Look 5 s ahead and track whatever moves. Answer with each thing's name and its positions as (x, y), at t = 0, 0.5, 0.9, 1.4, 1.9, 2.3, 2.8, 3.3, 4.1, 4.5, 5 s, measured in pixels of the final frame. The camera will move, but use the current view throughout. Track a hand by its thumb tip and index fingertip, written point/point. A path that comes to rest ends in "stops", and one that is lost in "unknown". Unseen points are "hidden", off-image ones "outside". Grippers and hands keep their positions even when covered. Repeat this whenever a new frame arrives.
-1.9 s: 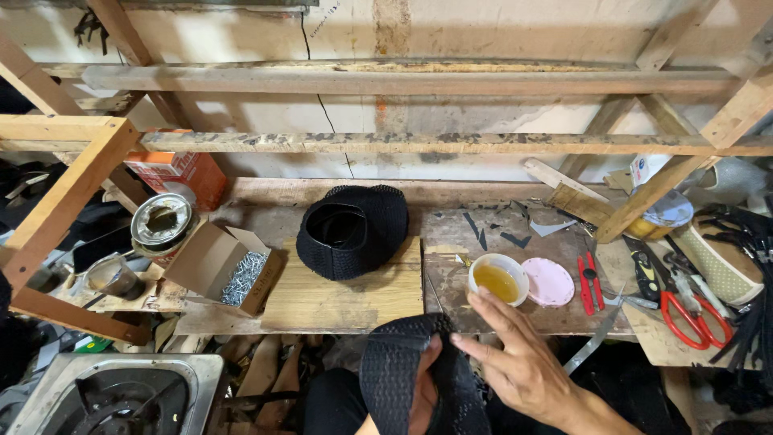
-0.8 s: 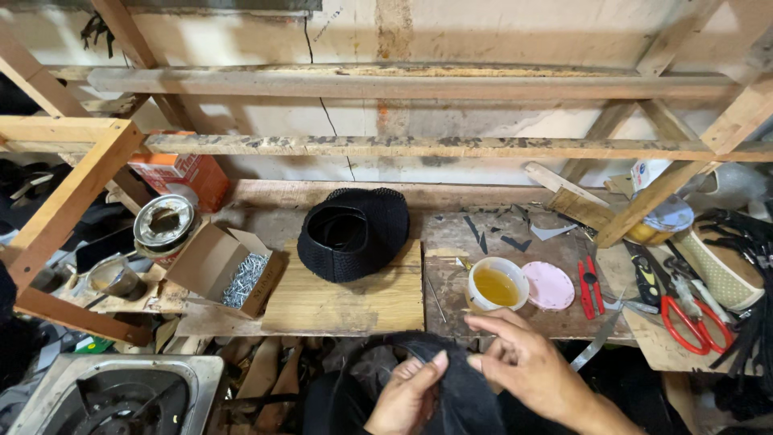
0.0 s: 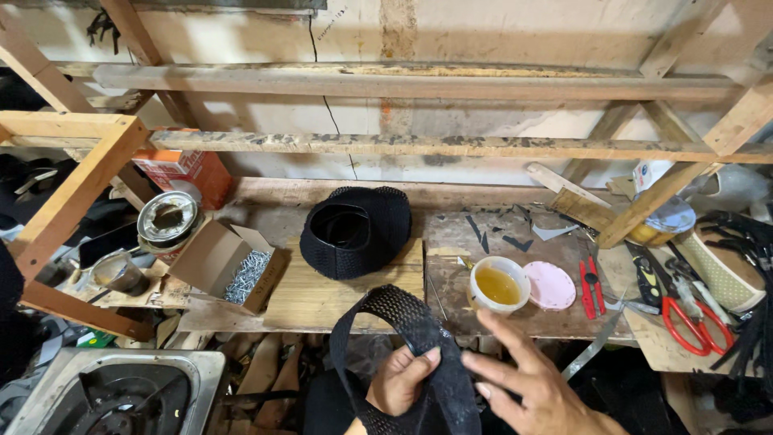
black mesh shoe upper: (423, 356) (422, 364) (428, 360) (433, 368) (423, 360) (432, 359) (434, 362) (431, 363) (434, 368) (442, 374) (437, 384)
left hand: (434, 354)/(448, 349) (434, 356)/(448, 350) (431, 346)/(443, 341) (442, 353)/(447, 374) (428, 358)/(441, 362) (454, 374)/(468, 363) (450, 370)/(461, 372) (435, 343)/(449, 344) (434, 353)/(442, 337) (449, 366)/(455, 363) (442, 356)/(441, 332)
right hand: (483, 388)/(467, 358) (492, 381)/(475, 369) (499, 383)/(475, 366) (484, 345)/(480, 316) (496, 322)/(500, 317) (487, 365)/(462, 346) (500, 368)/(477, 359) (502, 372)/(488, 352) (492, 351)/(474, 326) (499, 354)/(459, 336) (477, 364)/(471, 308)

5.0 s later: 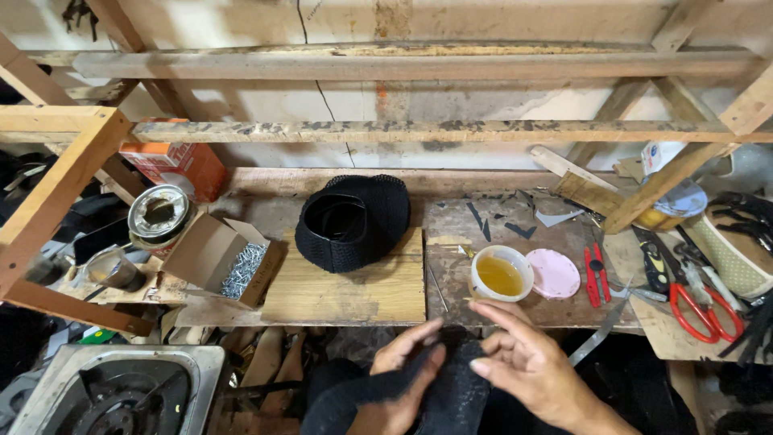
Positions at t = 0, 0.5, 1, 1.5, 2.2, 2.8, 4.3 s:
black mesh shoe upper: (437, 384) (439, 374) (439, 380) (431, 392) (431, 371) (445, 371) (435, 361)
left hand: (442, 355)/(441, 329) (430, 348)/(445, 339) (432, 364)/(449, 365) (437, 368)/(440, 332) (431, 358)/(440, 342) (447, 374)/(464, 346) (433, 343)/(439, 328)
right hand: (478, 365)/(472, 305) (493, 313)/(503, 281) (496, 358)/(466, 337) (478, 377)/(470, 318) (500, 305)/(508, 300) (496, 345)/(464, 326) (483, 306)/(488, 280)

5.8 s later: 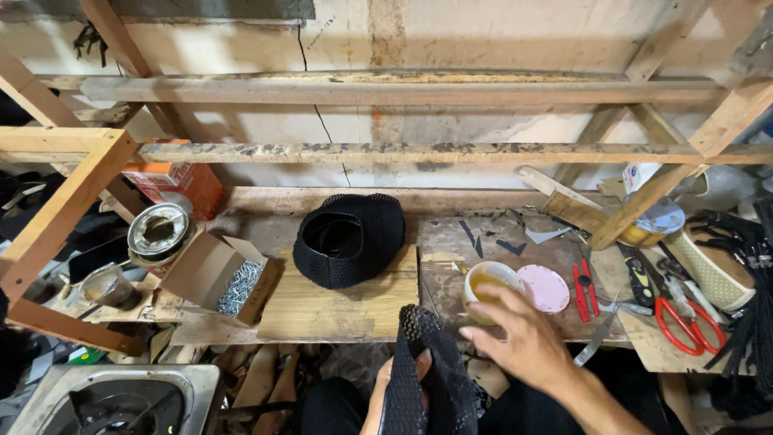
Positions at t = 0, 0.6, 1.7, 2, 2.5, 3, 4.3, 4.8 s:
black mesh shoe upper: (429, 372) (431, 368) (423, 363) (430, 361) (420, 358) (430, 359) (418, 357) (426, 357)
left hand: (418, 357)/(426, 359) (433, 356)/(433, 354) (417, 343)/(414, 352) (432, 351)/(435, 353) (424, 350)/(423, 353) (441, 359)/(444, 340) (429, 359)/(434, 356) (446, 360)/(441, 389)
right hand: (468, 336)/(473, 305) (488, 367)/(478, 334) (487, 366)/(469, 348) (475, 344)/(473, 311) (493, 332)/(495, 325) (491, 364)/(466, 350) (496, 351)/(494, 342) (491, 377)/(472, 360)

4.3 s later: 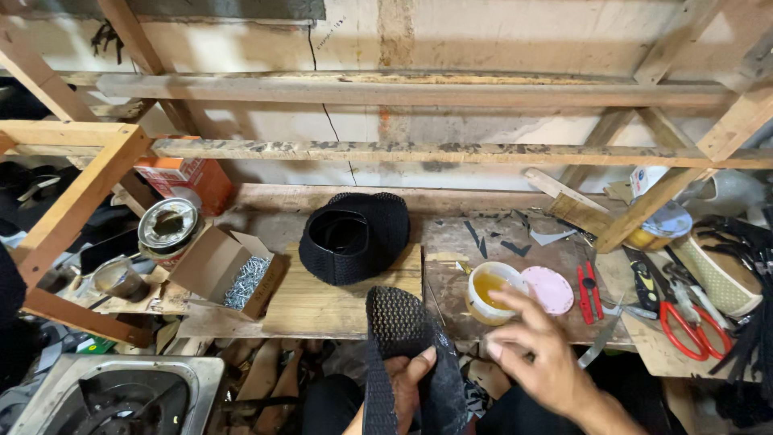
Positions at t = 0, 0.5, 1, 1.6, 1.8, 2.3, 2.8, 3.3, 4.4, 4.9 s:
black mesh shoe upper: (417, 356) (424, 356) (423, 358) (417, 352) (422, 354) (390, 340) (401, 337) (405, 334) (379, 332) (404, 332)
left hand: (427, 358)/(433, 355) (445, 359)/(440, 389) (442, 349)/(446, 371) (434, 345)/(446, 359) (443, 364)/(449, 376) (415, 352)/(419, 353) (428, 347)/(441, 350) (430, 345)/(445, 346) (415, 355)/(426, 352) (440, 355)/(452, 353)
right hand: (495, 351)/(494, 342) (489, 377)/(470, 359) (496, 374)/(474, 356) (469, 395)/(472, 336) (473, 378)/(474, 323) (490, 315)/(499, 297) (468, 373)/(450, 345) (480, 363)/(460, 340) (490, 307)/(497, 291) (473, 367)/(457, 343)

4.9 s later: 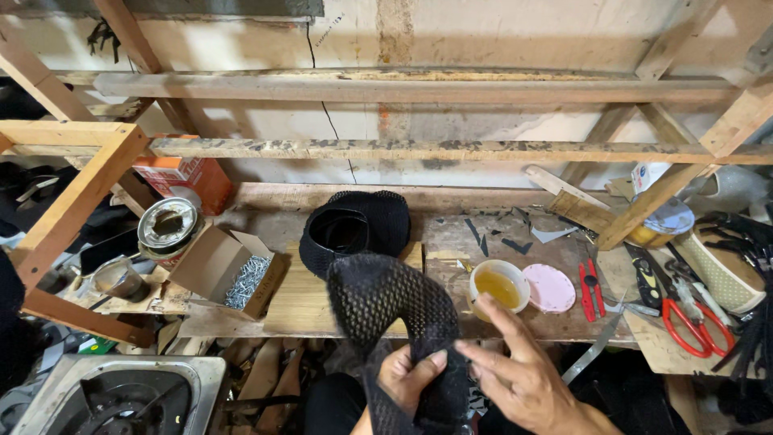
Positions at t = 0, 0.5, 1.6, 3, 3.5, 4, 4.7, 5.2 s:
black mesh shoe upper: (405, 332) (391, 342) (391, 391) (372, 371) (397, 356) outside outside hidden
left hand: (441, 356)/(453, 354) (438, 354)/(448, 348) (434, 342)/(443, 347) (422, 338)/(428, 324) (471, 344)/(462, 343) (430, 333)/(435, 320) (434, 341)/(441, 328) (429, 317)/(433, 311)
right hand: (475, 369)/(458, 344) (480, 380)/(463, 365) (475, 388)/(449, 367) (495, 393)/(484, 378) (483, 405)/(517, 345) outside outside outside

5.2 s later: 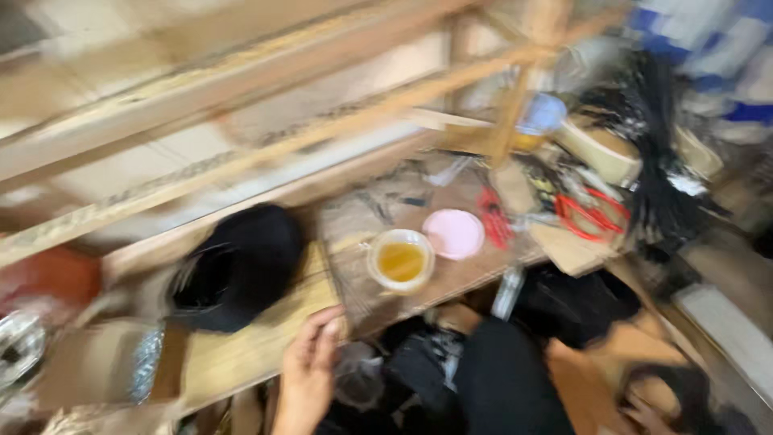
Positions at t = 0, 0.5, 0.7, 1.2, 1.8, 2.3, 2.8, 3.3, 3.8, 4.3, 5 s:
black mesh shoe upper: (236, 268) (236, 268) (241, 264) (327, 336) (255, 393) (323, 379) (355, 363) (352, 360) (353, 362) (363, 357) (361, 346)
left hand: (332, 331)/(338, 320) (160, 329)/(137, 315) (122, 331)/(94, 320) (179, 421)/(156, 371) (252, 356)/(260, 343) (307, 370)/(315, 349) (311, 366)/(324, 353) (280, 365)/(277, 337) (288, 366)/(289, 345) (303, 364)/(307, 351) (261, 351)/(289, 349)

